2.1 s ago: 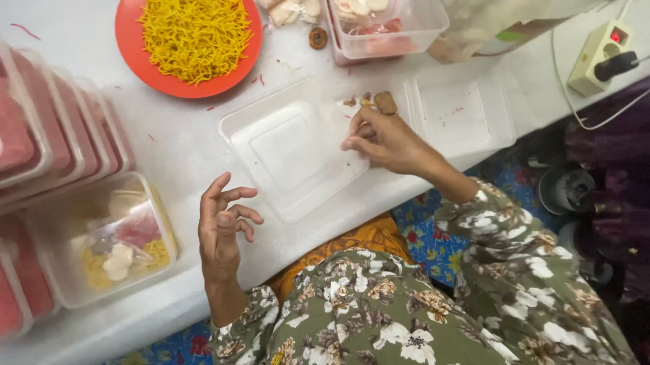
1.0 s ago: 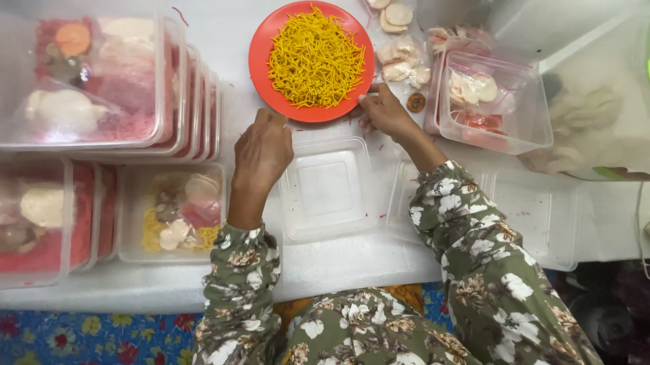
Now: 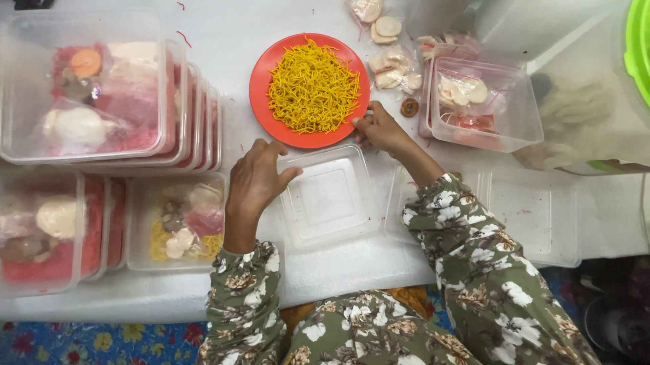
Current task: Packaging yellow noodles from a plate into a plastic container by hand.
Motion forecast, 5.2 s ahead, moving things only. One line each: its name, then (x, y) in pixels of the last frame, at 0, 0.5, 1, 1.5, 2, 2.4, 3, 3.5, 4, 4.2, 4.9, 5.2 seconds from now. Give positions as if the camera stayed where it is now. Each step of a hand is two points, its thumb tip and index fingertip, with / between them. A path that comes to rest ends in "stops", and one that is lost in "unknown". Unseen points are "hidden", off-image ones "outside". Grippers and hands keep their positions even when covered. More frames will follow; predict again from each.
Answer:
large handful of yellow noodles: hidden hidden hidden (318, 112) (320, 109) (315, 102) (314, 118) (334, 179) (335, 178) (333, 180) stops
left hand: (291, 172)/(284, 155) (304, 107)/(293, 92) (319, 102)/(312, 85) (310, 152)/(297, 81) (323, 144)/(308, 79) (319, 120)/(310, 89) (313, 134)/(304, 107) (331, 195)/(330, 168) (324, 203)/(328, 190) (325, 203)/(327, 184) (318, 185)/(315, 171) (326, 209)/(323, 189)
right hand: (357, 119)/(362, 110) (331, 132)/(350, 80) (333, 122)/(334, 91) (338, 135)/(330, 85) (337, 133)/(326, 86) (332, 114)/(324, 86) (334, 127)/(328, 101) (351, 178)/(342, 166) (357, 193)/(355, 184) (352, 192)/(351, 180) (352, 176)/(343, 166) (352, 206)/(344, 187)

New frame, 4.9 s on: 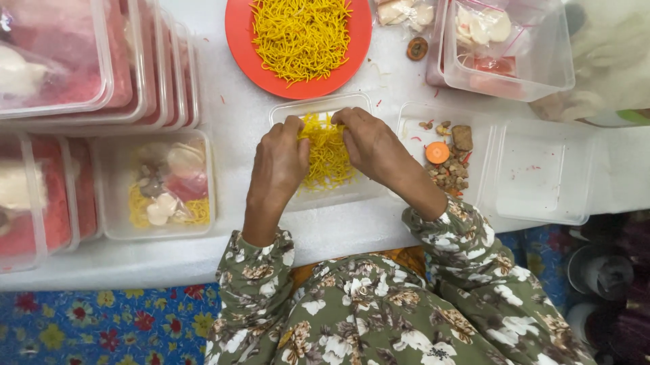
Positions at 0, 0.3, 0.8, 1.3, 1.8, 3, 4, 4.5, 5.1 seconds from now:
left hand: (304, 145)/(301, 128) (314, 174)/(311, 150) (306, 171)/(311, 156) (305, 157)/(303, 139) (306, 143)/(306, 126) (304, 166)/(307, 147) (302, 144)/(303, 131) (300, 153)/(301, 149) (310, 164)/(311, 155)
right hand: (346, 135)/(335, 122) (346, 170)/(336, 147) (349, 166)/(335, 145) (342, 152)/(333, 134) (343, 136)/(332, 120) (348, 151)/(332, 131) (338, 132)/(325, 119) (342, 143)/(334, 132) (344, 149)/(338, 138)

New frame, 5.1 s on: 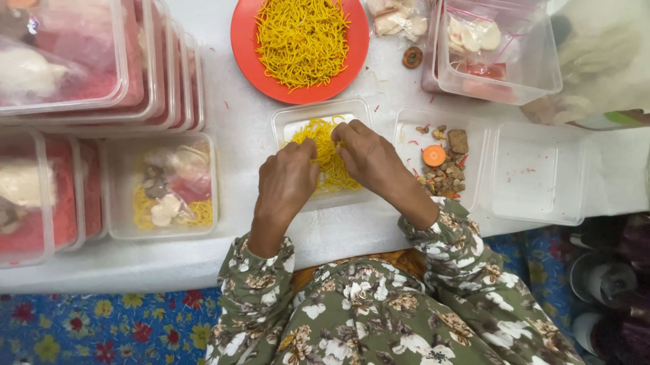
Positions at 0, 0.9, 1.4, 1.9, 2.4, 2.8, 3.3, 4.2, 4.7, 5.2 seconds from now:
left hand: (310, 166)/(311, 156) (297, 156)/(301, 139) (295, 149)/(297, 126) (300, 141)/(302, 121) (305, 149)/(305, 144) (306, 167)/(310, 154) (302, 180)/(306, 163) (315, 145)/(317, 125) (302, 143)/(306, 124) (314, 142)/(315, 120)
right hand: (344, 151)/(337, 140) (333, 139)/(316, 127) (335, 131)/(325, 127) (347, 137)/(334, 132) (346, 145)/(336, 132) (338, 162)/(329, 145) (347, 160)/(334, 142) (349, 139)/(338, 122) (356, 122)/(340, 110) (345, 128)/(336, 115)

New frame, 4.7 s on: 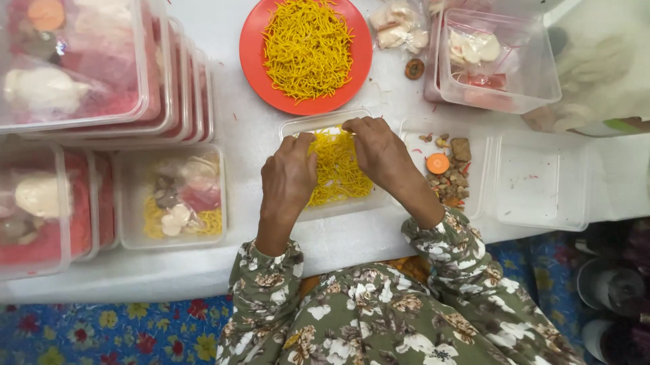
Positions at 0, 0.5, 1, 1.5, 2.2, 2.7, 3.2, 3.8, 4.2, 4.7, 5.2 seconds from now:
small pinch of yellow noodles: hidden hidden hidden hidden (312, 73) (316, 70) (332, 147) hidden hidden hidden hidden
left hand: (309, 158)/(313, 141) (320, 157)/(321, 136) (307, 157)/(311, 146) (296, 116)/(296, 104) (310, 93)/(302, 63) (312, 72)/(308, 70) (327, 151)/(326, 149) (310, 165)/(315, 153) (312, 172)/(313, 158) (310, 161)/(314, 152) (309, 167)/(312, 151)
right hand: (360, 138)/(344, 126) (349, 143)/(341, 131) (350, 146)/(340, 135) (342, 120)/(335, 99) (327, 91)/(316, 59) (326, 72)/(317, 60) (339, 146)/(334, 139) (346, 155)/(338, 144) (339, 156)/(330, 146) (349, 157)/(338, 149) (341, 152)/(331, 142)

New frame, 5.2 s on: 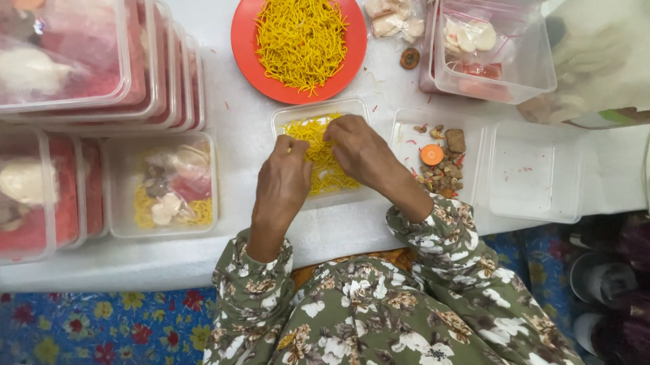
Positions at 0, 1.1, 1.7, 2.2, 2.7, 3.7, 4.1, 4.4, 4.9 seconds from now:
large handful of yellow noodles: (323, 155) (327, 163) (327, 163) (327, 163) (327, 163) (323, 148) (317, 144) stops
small pinch of yellow noodles: hidden hidden (309, 71) (309, 68) (326, 128) hidden hidden hidden hidden
left hand: (305, 164)/(308, 148) (303, 80)/(291, 55) (308, 88)/(301, 59) (304, 73)/(303, 64) (307, 143)/(319, 124) (308, 153)/(311, 130) (300, 169)/(308, 158) (308, 174)/(316, 162) (300, 163)/(303, 154)
right hand: (338, 149)/(328, 138) (327, 85)/(325, 53) (323, 86)/(311, 55) (321, 74)/(317, 66) (350, 132)/(343, 127) (346, 140)/(332, 123) (343, 155)/(338, 128) (335, 155)/(326, 135) (343, 147)/(331, 124)

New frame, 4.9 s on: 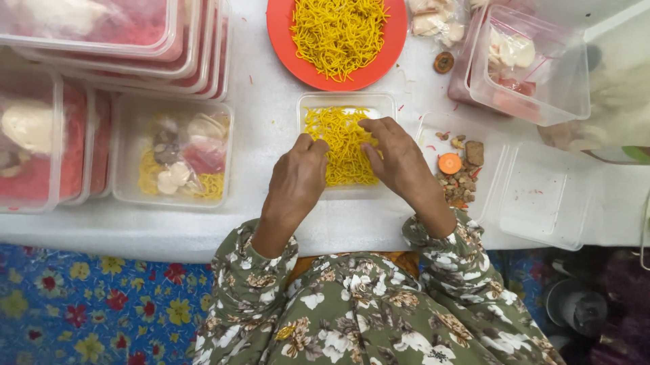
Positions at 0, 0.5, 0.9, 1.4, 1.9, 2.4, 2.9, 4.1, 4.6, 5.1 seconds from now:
large handful of yellow noodles: (343, 147) (345, 150) (347, 150) (344, 153) (347, 144) (356, 137) (353, 139) (352, 132) (350, 137) (352, 146)
left hand: (320, 161)/(324, 151) (329, 147)/(330, 134) (318, 154)/(325, 146) (323, 142)/(326, 137) (331, 140)/(336, 134) (336, 139)/(341, 126) (337, 141)/(341, 125) (336, 148)/(340, 130) (336, 142)/(339, 116) (327, 142)/(330, 116)
right hand: (367, 149)/(359, 124) (365, 138)/(354, 114) (368, 134)/(357, 116) (360, 138)/(350, 117) (360, 141)/(352, 115) (366, 136)/(355, 115) (364, 144)/(357, 118) (361, 152)/(354, 124) (357, 150)/(351, 117) (374, 137)/(364, 103)

